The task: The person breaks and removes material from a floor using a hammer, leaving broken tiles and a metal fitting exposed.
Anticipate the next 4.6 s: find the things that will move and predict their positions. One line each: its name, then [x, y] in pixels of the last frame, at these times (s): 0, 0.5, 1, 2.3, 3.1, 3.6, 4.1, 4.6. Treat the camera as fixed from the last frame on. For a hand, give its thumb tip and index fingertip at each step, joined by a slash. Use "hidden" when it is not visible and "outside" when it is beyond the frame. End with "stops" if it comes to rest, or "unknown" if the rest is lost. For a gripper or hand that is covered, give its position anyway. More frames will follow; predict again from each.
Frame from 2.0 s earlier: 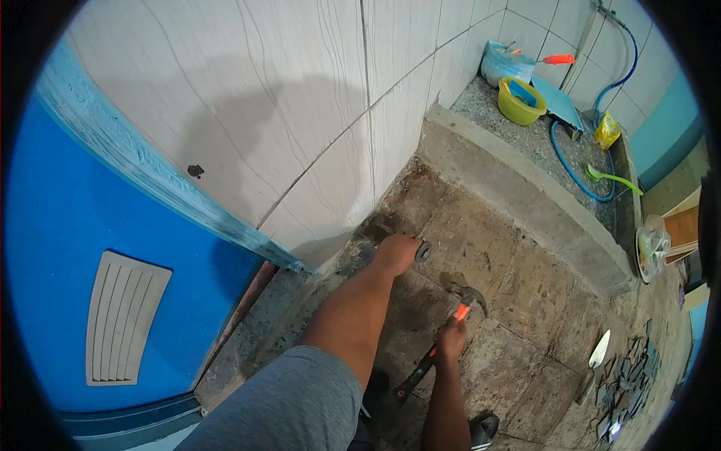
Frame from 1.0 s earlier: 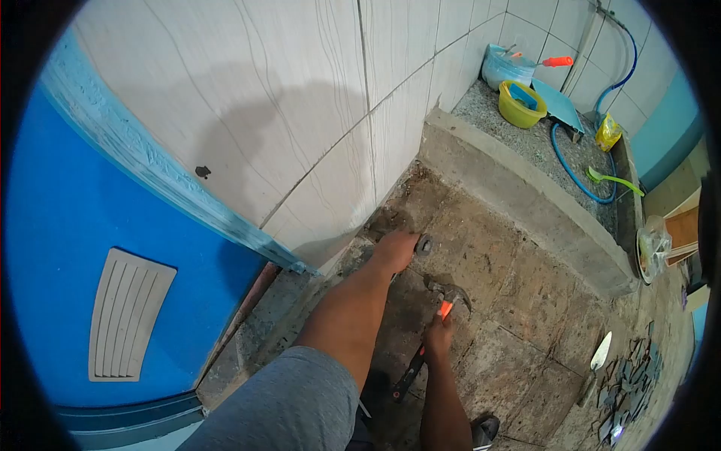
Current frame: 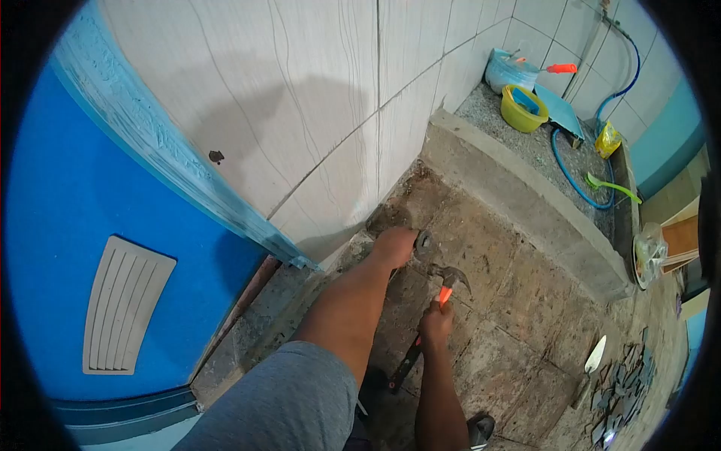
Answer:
claw hammer with orange and black handle: [431, 322] [509, 328] [430, 322] [505, 332] [438, 337] [546, 335] [428, 331] [507, 326]
right hand: [437, 296]/[432, 305] [545, 304]/[528, 305] [438, 294]/[431, 304] [527, 304]/[514, 310] [447, 312]/[440, 319] [581, 319]/[566, 315] [439, 305]/[432, 313] [533, 301]/[517, 306]

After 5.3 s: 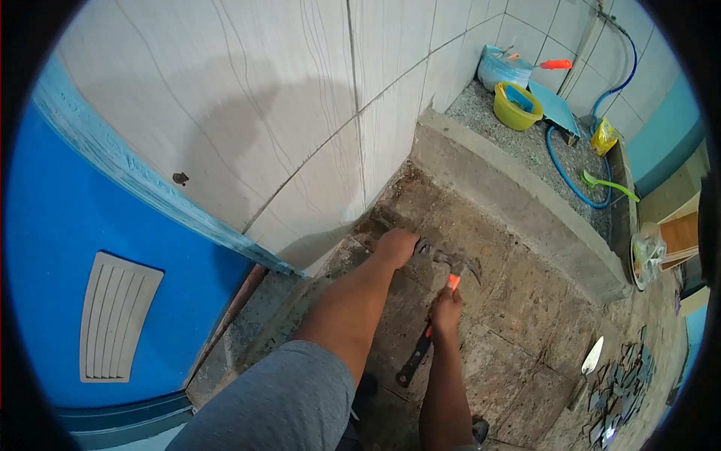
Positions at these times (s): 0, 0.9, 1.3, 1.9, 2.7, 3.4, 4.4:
claw hammer with orange and black handle: [440, 311] [427, 310] [440, 341] [499, 324] [541, 345] [441, 341] [430, 330]
metal chisel with round head: [402, 241] [398, 237] [394, 251] [395, 243] [392, 248] [386, 255] [391, 250]
left hand: [405, 249]/[411, 243] [402, 246]/[405, 240] [396, 261]/[403, 254] [397, 252]/[403, 242] [393, 255]/[400, 248] [395, 267]/[402, 259] [392, 261]/[402, 249]
right hand: [451, 283]/[438, 295] [442, 290]/[441, 294] [453, 313]/[442, 322] [529, 317]/[525, 325] [581, 326]/[569, 318] [455, 312]/[446, 319] [440, 296]/[432, 309]

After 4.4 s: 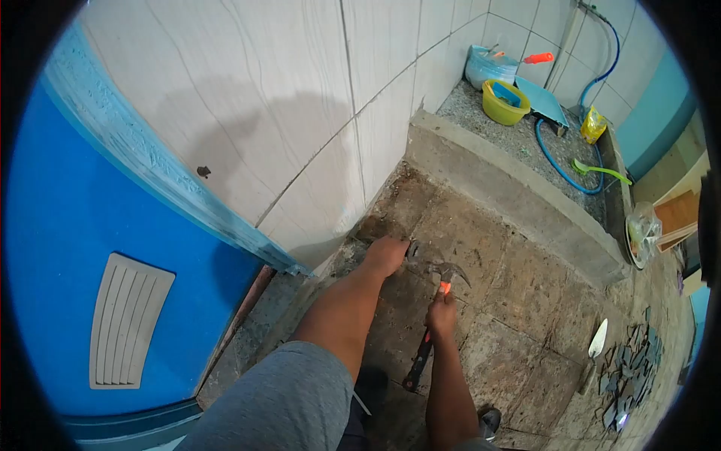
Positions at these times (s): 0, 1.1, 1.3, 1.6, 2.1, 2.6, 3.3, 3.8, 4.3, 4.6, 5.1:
claw hammer with orange and black handle: [435, 320] [427, 315] [438, 329] [534, 325] [433, 292] [484, 331] [430, 302] [493, 332] [577, 332] [612, 361] [432, 305]
metal chisel with round head: [392, 246] [398, 242] [397, 237] [405, 234] [402, 230] [404, 247] [403, 233] [397, 240] [398, 239] [399, 236] [401, 233]
left hand: [394, 256]/[402, 244] [402, 248]/[409, 235] [401, 249]/[411, 233] [410, 251]/[420, 229] [410, 241]/[416, 227] [408, 254]/[418, 243] [411, 239]/[412, 233] [398, 249]/[410, 235] [398, 250]/[409, 233] [403, 244]/[409, 237] [406, 238]/[410, 235]
right hand: [442, 287]/[436, 299] [437, 282]/[429, 292] [450, 299]/[441, 309] [561, 295]/[549, 299] [455, 270]/[447, 277] [500, 301]/[491, 308] [440, 272]/[431, 282] [508, 303]/[506, 300] [605, 320]/[593, 315] [639, 359]/[631, 346] [433, 291]/[429, 298]

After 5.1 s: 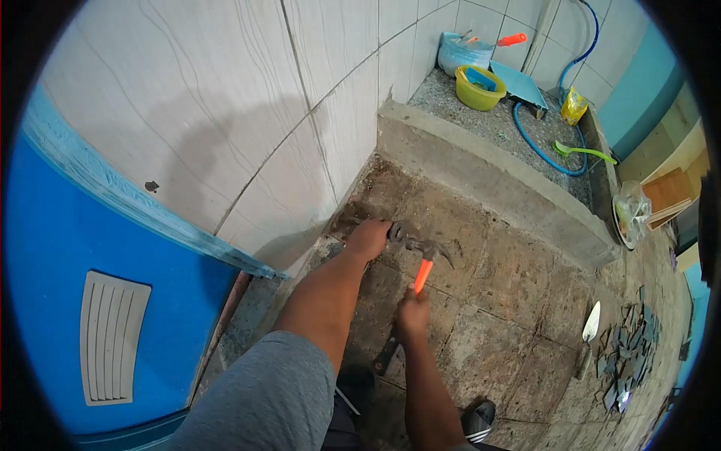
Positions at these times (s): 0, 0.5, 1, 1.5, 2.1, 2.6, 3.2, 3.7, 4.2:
claw hammer with orange and black handle: [411, 300] [495, 305] [460, 301] [467, 310] [432, 303] [479, 311] [405, 301] [494, 308] [448, 304]
metal chisel with round head: [375, 228] [370, 240] [371, 231] [366, 243] [369, 235] [368, 248] [370, 242] [365, 242] [365, 237]
left hand: [380, 233]/[385, 229] [374, 249]/[383, 236] [377, 242]/[380, 226] [373, 253]/[381, 238] [375, 242]/[379, 233] [373, 257]/[385, 244] [375, 242]/[379, 238] [371, 252]/[378, 237] [373, 245]/[375, 241]
right hand: [411, 286]/[408, 293] [507, 290]/[496, 298] [468, 288]/[461, 295] [477, 292]/[468, 303] [440, 293]/[432, 302] [494, 292]/[480, 304] [409, 281]/[403, 294] [511, 292]/[496, 299] [455, 284]/[458, 292]

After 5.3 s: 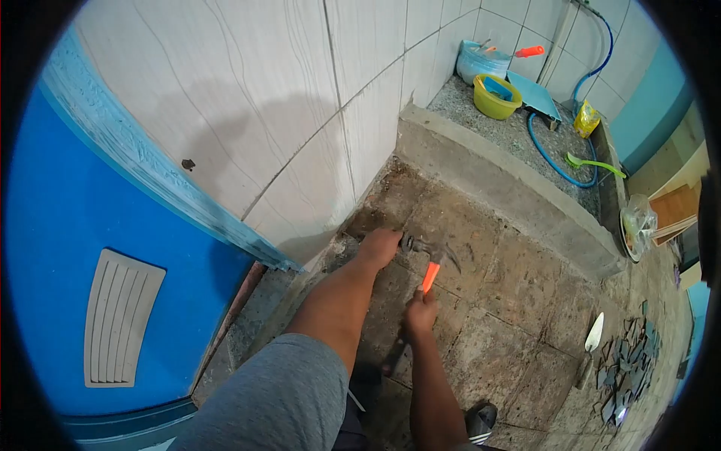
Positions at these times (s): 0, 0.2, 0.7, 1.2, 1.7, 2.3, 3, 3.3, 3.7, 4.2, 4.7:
claw hammer with orange and black handle: [420, 301] [426, 321] [530, 306] [476, 292] [450, 319] [564, 313] [465, 318] [530, 306] [442, 297] [478, 312] [455, 302]
metal chisel with round head: [384, 239] [381, 249] [395, 242] [390, 224] [390, 230] [395, 217] [390, 233] [391, 229] [390, 228] [383, 243] [387, 234]
left hand: [392, 243]/[393, 240] [393, 259]/[397, 254] [401, 248]/[412, 235] [394, 233]/[403, 222] [394, 239]/[402, 227] [400, 227]/[406, 218] [393, 246]/[405, 229] [391, 240]/[401, 224] [394, 236]/[399, 224] [385, 255]/[398, 239] [390, 246]/[398, 235]
right hand: [423, 290]/[422, 295] [429, 305]/[424, 313] [539, 291]/[531, 294] [480, 277]/[479, 285] [457, 300]/[449, 308] [585, 303]/[570, 300] [471, 302]/[463, 310] [545, 292]/[532, 293] [439, 279]/[440, 287] [487, 296]/[478, 304] [455, 289]/[451, 294]

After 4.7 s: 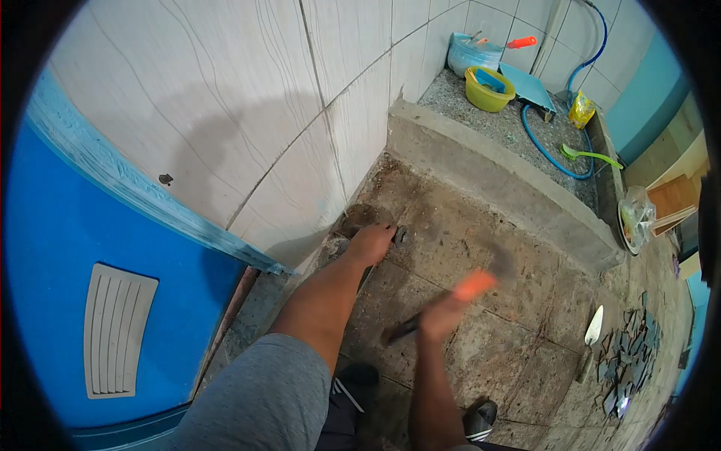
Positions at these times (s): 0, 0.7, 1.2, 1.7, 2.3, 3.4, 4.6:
claw hammer with orange and black handle: [451, 301] [499, 305] [412, 299] [487, 305] [410, 311] [497, 311] [433, 320]
metal chisel with round head: [380, 233] [372, 238] [374, 237] [371, 245] [374, 241] [376, 232] [393, 237]
left hand: [383, 246]/[390, 234] [377, 249]/[385, 231] [379, 246]/[388, 229] [376, 257]/[387, 241] [381, 252]/[387, 235] [381, 245]/[392, 230] [405, 249]/[416, 238]
right hand: [450, 288]/[447, 293] [511, 291]/[500, 298] [422, 286]/[418, 293] [503, 287]/[490, 296] [415, 297]/[410, 306] [502, 302]/[493, 300] [438, 308]/[441, 310]

